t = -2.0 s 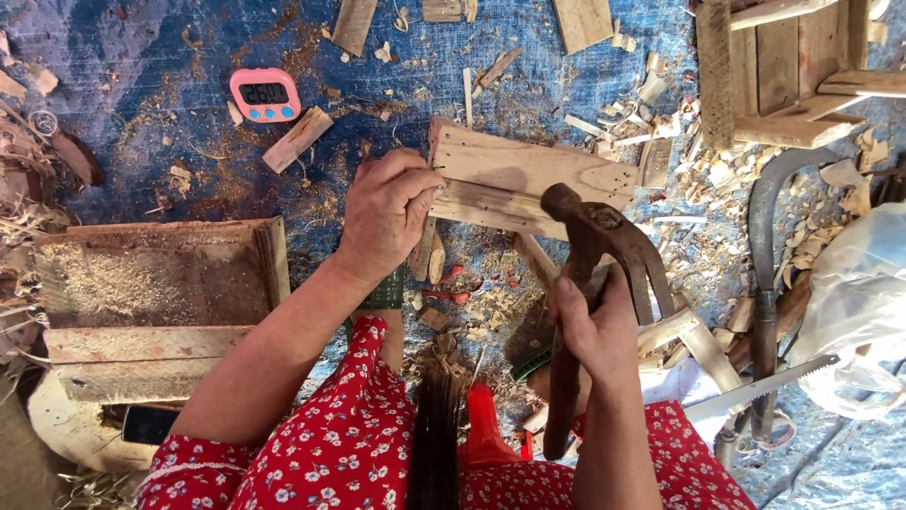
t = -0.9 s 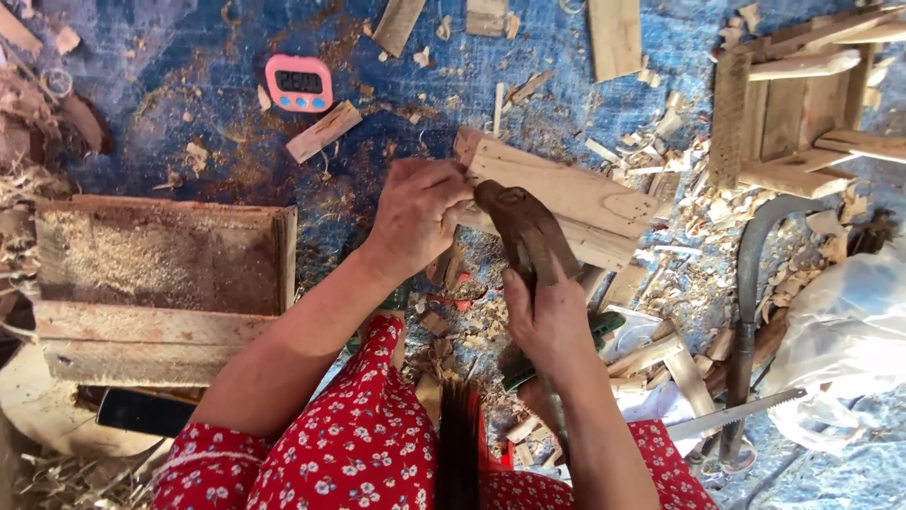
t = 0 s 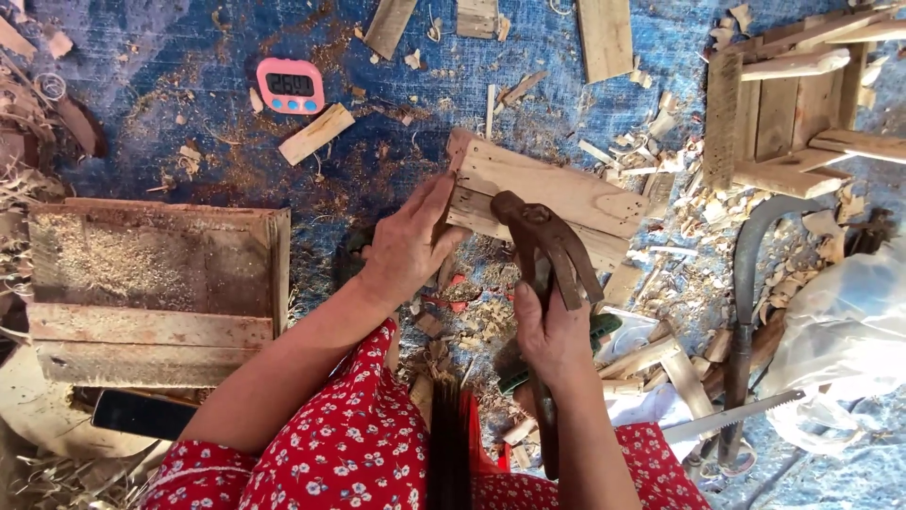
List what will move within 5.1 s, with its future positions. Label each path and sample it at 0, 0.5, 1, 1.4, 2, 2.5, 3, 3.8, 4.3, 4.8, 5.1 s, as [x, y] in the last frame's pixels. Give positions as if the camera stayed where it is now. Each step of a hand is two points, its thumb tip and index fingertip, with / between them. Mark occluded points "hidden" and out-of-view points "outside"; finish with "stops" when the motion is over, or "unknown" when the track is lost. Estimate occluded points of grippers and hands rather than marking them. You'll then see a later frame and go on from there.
claw hammer: [539, 283] [527, 284] [530, 284] [534, 294] [539, 290] [547, 288] [546, 280] [512, 278] [515, 274] [540, 283] [525, 284]
left hand: [469, 231]/[453, 174] [468, 227]/[457, 182] [466, 226]/[458, 184] [465, 203]/[434, 179] [472, 195]/[469, 195] [485, 226]/[482, 136] [469, 226]/[501, 138] [456, 229]/[491, 143] stops
right hand: [509, 287]/[541, 241] [506, 273]/[505, 222] [508, 280]/[503, 250] [504, 276]/[552, 220] [517, 290]/[548, 249] [525, 287]/[558, 246] [509, 287]/[550, 245] [492, 282]/[477, 218] [501, 272]/[515, 223] [494, 279]/[497, 216] [495, 279]/[492, 218]

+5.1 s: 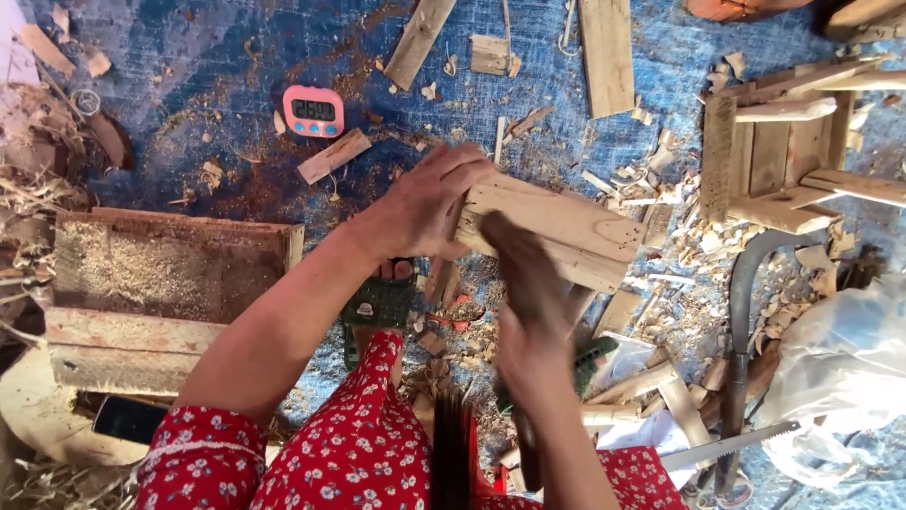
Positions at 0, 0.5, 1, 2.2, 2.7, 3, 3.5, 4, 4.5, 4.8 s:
claw hammer: [527, 297] [526, 293] [544, 294] [505, 321] [731, 363] [598, 372] hidden hidden hidden hidden
small wooden stool with two-plank top: [549, 232] [552, 229] [549, 217] [541, 227] [533, 236] [539, 225] [519, 222] [515, 222] [542, 251] [522, 247]
left hand: [462, 248]/[494, 166] [463, 243]/[495, 163] [460, 233]/[490, 169] [460, 245]/[487, 162] [447, 220]/[452, 160] [446, 217]/[429, 175] [474, 253]/[419, 189] [442, 246]/[415, 202] [467, 277]/[482, 231] [543, 298]/[594, 231]
right hand: [498, 292]/[495, 236] [492, 274]/[498, 232] [508, 307]/[501, 237] [485, 300]/[472, 250] [713, 353]/[718, 302] [591, 385]/[606, 357] [529, 292]/[560, 243] [540, 279]/[564, 253] [582, 302]/[590, 261] [575, 292]/[583, 256]

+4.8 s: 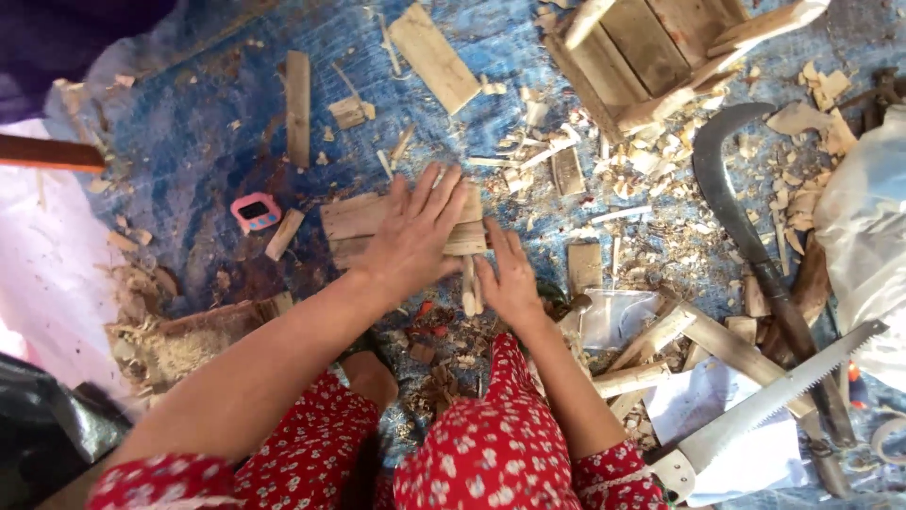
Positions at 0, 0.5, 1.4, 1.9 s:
left hand: [452, 265]/[463, 189] [468, 259]/[475, 190] [393, 273]/[398, 241] [404, 273]/[409, 247]
right hand: [478, 249]/[486, 215] [533, 257]/[534, 233] [647, 257]/[648, 245] [640, 251]/[636, 248]

